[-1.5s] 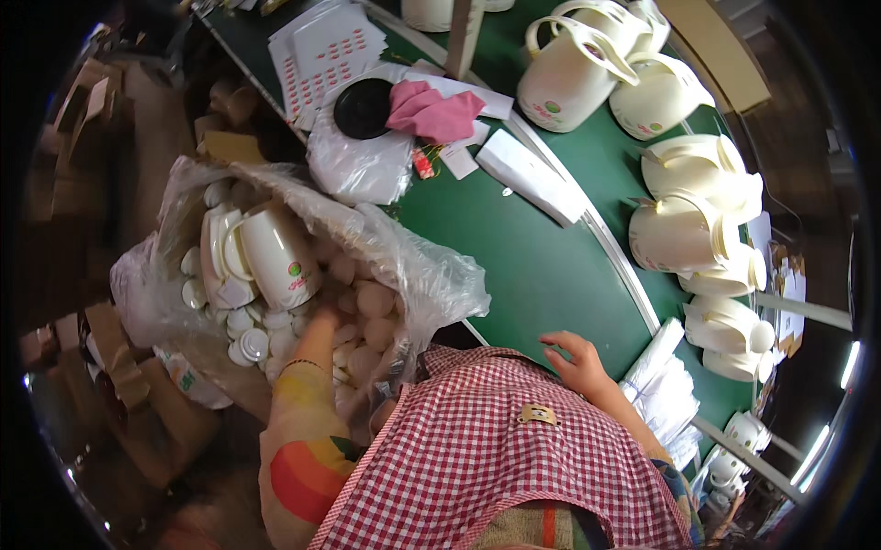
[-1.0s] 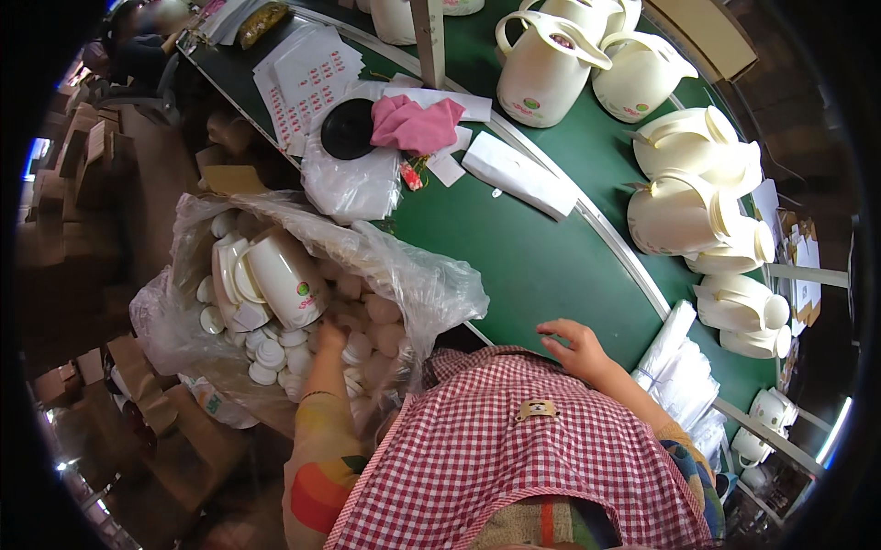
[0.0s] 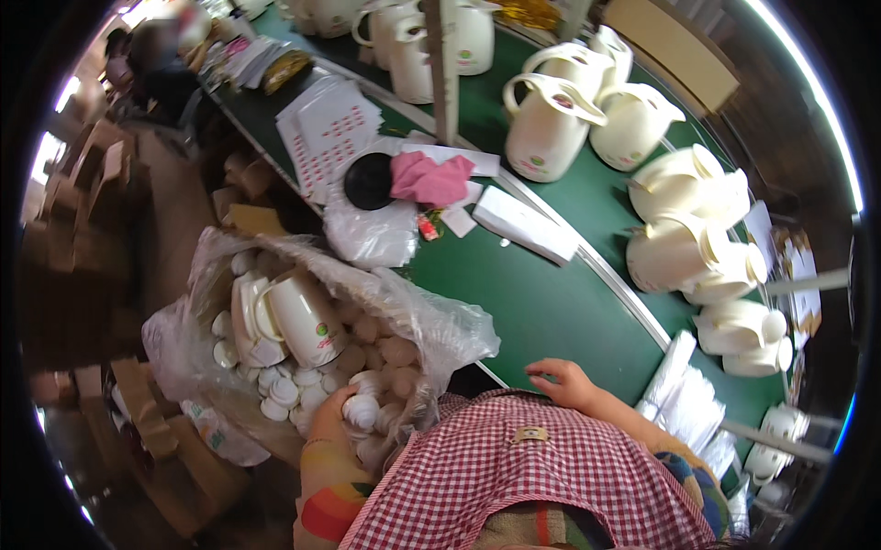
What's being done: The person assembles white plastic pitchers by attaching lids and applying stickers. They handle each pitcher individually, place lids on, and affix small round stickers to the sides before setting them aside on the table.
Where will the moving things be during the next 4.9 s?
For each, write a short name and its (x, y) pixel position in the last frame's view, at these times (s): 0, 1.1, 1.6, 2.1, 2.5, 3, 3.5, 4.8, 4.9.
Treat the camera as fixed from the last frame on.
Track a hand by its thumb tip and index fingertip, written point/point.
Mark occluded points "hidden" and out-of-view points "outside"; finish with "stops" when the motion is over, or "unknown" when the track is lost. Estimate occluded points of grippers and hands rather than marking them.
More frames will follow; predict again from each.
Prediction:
white plastic pitcher: (674, 252) (674, 252) (674, 252) (674, 252) (680, 274) stops
white round pitcher lid: (363, 388) (614, 285) (671, 98) (679, 106) hidden hidden hidden hidden hidden
white round pitcher lid: (361, 411) (598, 340) (753, 187) (752, 201) stops
left hand: (366, 407)/(352, 398) (588, 302)/(577, 254) (659, 109)/(653, 81) (670, 234)/(678, 208) (679, 276)/(685, 245) (683, 279)/(686, 247) stops
right hand: (533, 382)/(528, 370) (602, 345)/(592, 311) (745, 192)/(757, 181) (718, 253)/(729, 218) (716, 293)/(718, 241) (708, 289)/(715, 241) (715, 291)/(710, 246) (708, 292)/(713, 242) (705, 288)/(714, 242)

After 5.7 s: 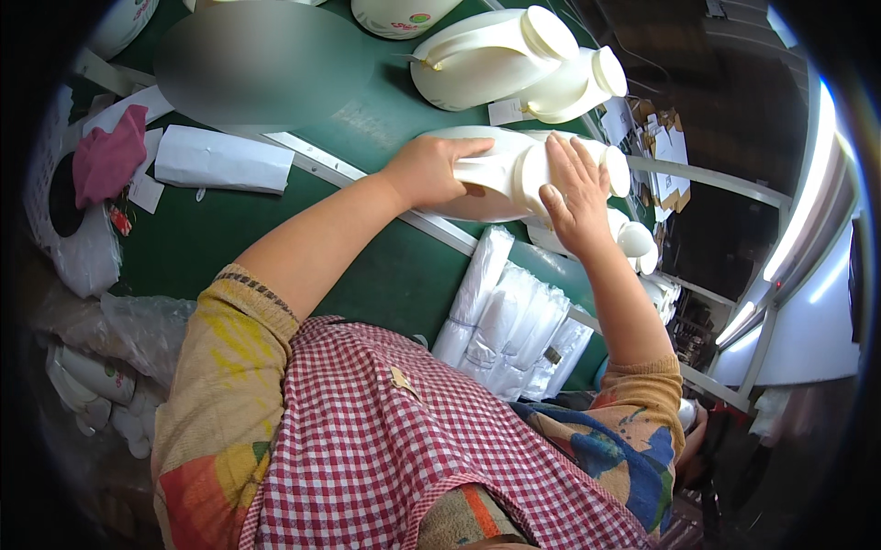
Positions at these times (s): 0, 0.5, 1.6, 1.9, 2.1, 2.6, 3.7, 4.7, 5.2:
white plastic pitcher: (493, 175) (491, 180) (482, 195) (454, 246) (228, 263) (132, 239) stops
white plastic pitcher: (602, 165) (602, 165) (602, 165) (602, 165) (602, 165) (563, 178) (575, 173) (535, 185) (521, 197)
left hand: (474, 190)/(491, 144) (472, 187)/(487, 140) (487, 218)/(484, 160) (400, 258)/(403, 203) (169, 310)/(141, 266) (89, 302)/(55, 309) (572, 210)/(563, 197) (532, 240)/(523, 226) (528, 245)/(515, 231)
right hand: (541, 186)/(551, 146) (571, 181)/(571, 172) (519, 190)/(533, 151) (531, 230)/(546, 190) (598, 224)/(615, 211) (598, 176)/(618, 148) (639, 176)/(631, 181) (560, 197)/(581, 165) (571, 199)/(587, 171)

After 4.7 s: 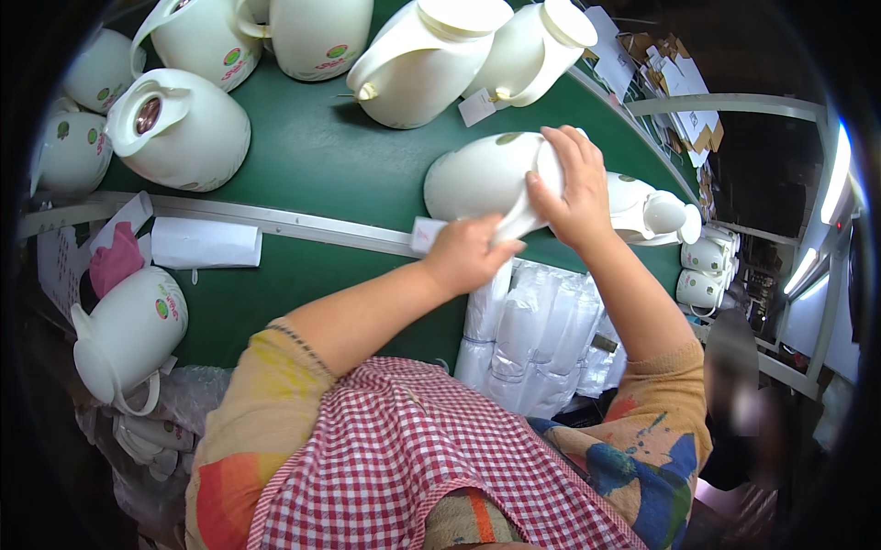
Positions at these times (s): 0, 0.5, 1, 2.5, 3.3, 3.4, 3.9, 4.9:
white plastic pitcher: (498, 179) (481, 201) (197, 264) (170, 269) stops
white plastic pitcher: (633, 209) (633, 209) (633, 209) (592, 212) (596, 213) (599, 217) (590, 216) (587, 218)
left hand: (513, 244)/(503, 229) (507, 253)/(492, 238) (184, 335)/(184, 328) (590, 247)/(580, 236) (590, 244)/(585, 233) (591, 245)/(585, 234) (590, 261)/(586, 246) (584, 252)/(573, 240)
right hand: (530, 185)/(546, 136) (538, 185)/(551, 142) (673, 220)/(695, 210) (622, 240)/(644, 192) (665, 218)/(669, 202) (667, 216)/(672, 204) (625, 217)/(642, 199) (651, 221)/(667, 216)

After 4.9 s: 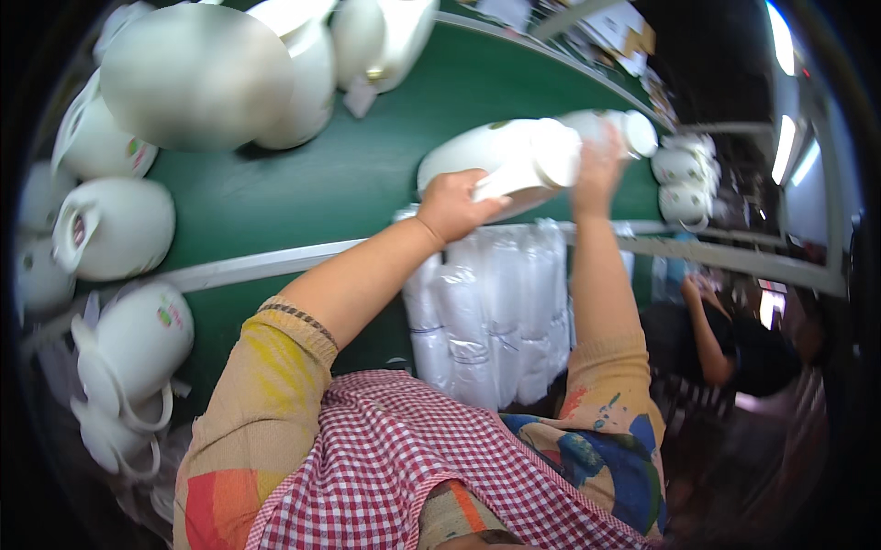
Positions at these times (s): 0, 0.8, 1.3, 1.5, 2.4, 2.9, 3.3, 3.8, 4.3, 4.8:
white plastic pitcher: (498, 165) (185, 305) stops
white plastic pitcher: (613, 135) (549, 127) (312, 206) (312, 209) (288, 224) (315, 205) (323, 202) (321, 208) (338, 190) (243, 167)
white plastic pitcher: (383, 41) (383, 41) (383, 41) (383, 41) (383, 41) (383, 41) (383, 41) (383, 41) (383, 41) (414, 28)
left hand: (499, 205)/(485, 195) (200, 392)/(172, 384) (363, 264)/(346, 224) (362, 255)/(343, 220) (362, 249)/(347, 214) (365, 246)/(351, 213) (365, 246)/(350, 212) (372, 254)/(356, 226) (370, 237)/(359, 222) (273, 232)/(236, 221)
right hand: (584, 146)/(603, 134) (566, 152)/(574, 146) (337, 252)/(344, 237) (377, 240)/(388, 215) (357, 199)/(314, 145) (369, 126)/(398, 92) (386, 134)/(399, 108) (343, 182)/(339, 123) (339, 182)/(347, 124) (433, 42)/(429, 47)

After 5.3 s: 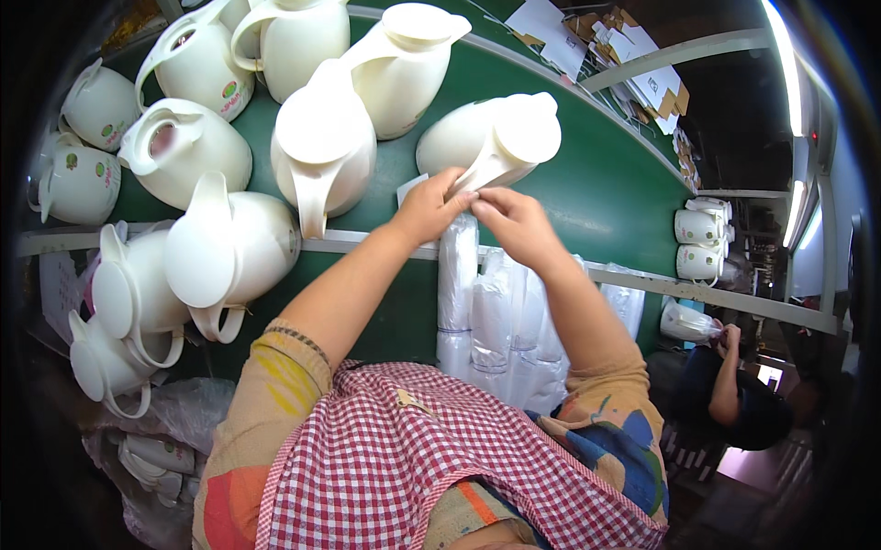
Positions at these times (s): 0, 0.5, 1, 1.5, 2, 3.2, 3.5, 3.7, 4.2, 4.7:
white plastic pitcher: (485, 140) (480, 142) (473, 146) (486, 141) (489, 144) (474, 160) stops
white plastic pitcher: (403, 71) (403, 71) (403, 71) (403, 71) (403, 71) (403, 71) (413, 80) (419, 83) (427, 77) (432, 75)
white round pitcher lid: (527, 133) (534, 113) (529, 121) (543, 122) (534, 124) (519, 136) stops
left hand: (468, 194)/(463, 174) (485, 176)/(484, 179) (488, 179)/(486, 181) (489, 178)/(487, 181) (483, 178)/(476, 190) (471, 181)/(467, 142) (371, 48)/(366, 35) (383, 71)/(371, 72) (395, 72)/(376, 77) (399, 74)/(381, 77)
right hand: (484, 200)/(481, 200) (515, 139)/(519, 79) (504, 127)/(518, 84) (559, 110)/(567, 103) (529, 142)/(529, 93) (482, 88)/(498, 53) (410, 49)/(413, 6) (423, 55)/(416, 10) (423, 52)/(412, 15) (417, 48)/(425, 11)

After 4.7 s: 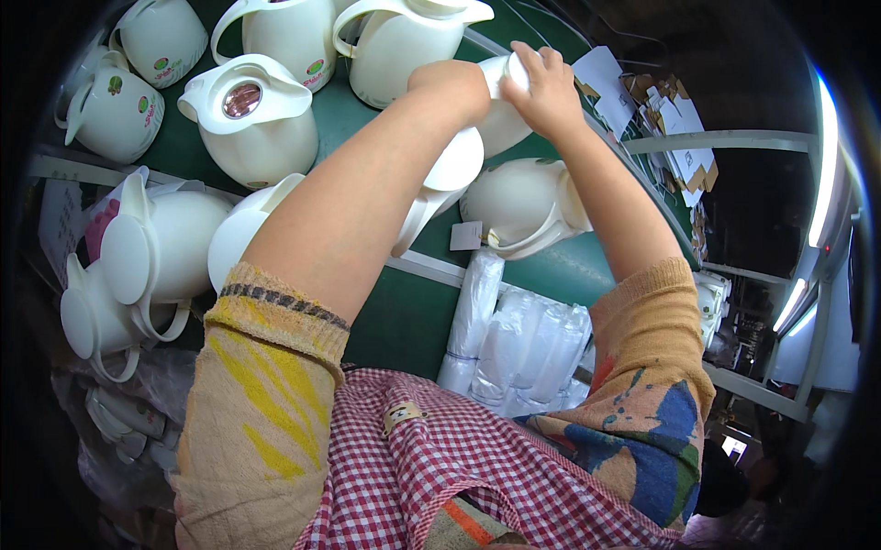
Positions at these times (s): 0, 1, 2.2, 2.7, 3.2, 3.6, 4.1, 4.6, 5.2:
white round pitcher lid: outside outside outside outside outside (439, 0) (446, 3) outside (419, 13)
left hand: (479, 101)/(459, 97) (485, 104)/(462, 99) (499, 111)/(491, 102) (388, 21)/outside (386, 29)/(390, 10) (387, 30)/(390, 13) (388, 29)/(385, 22) (393, 35)/(389, 22) (403, 82)/(405, 76)
right hand: (502, 80)/(517, 45) (521, 82)/(540, 61) (521, 78)/(535, 57) (427, 12)/outside (437, 25)/outside outside outside (435, 24)/outside (422, 14)/outside

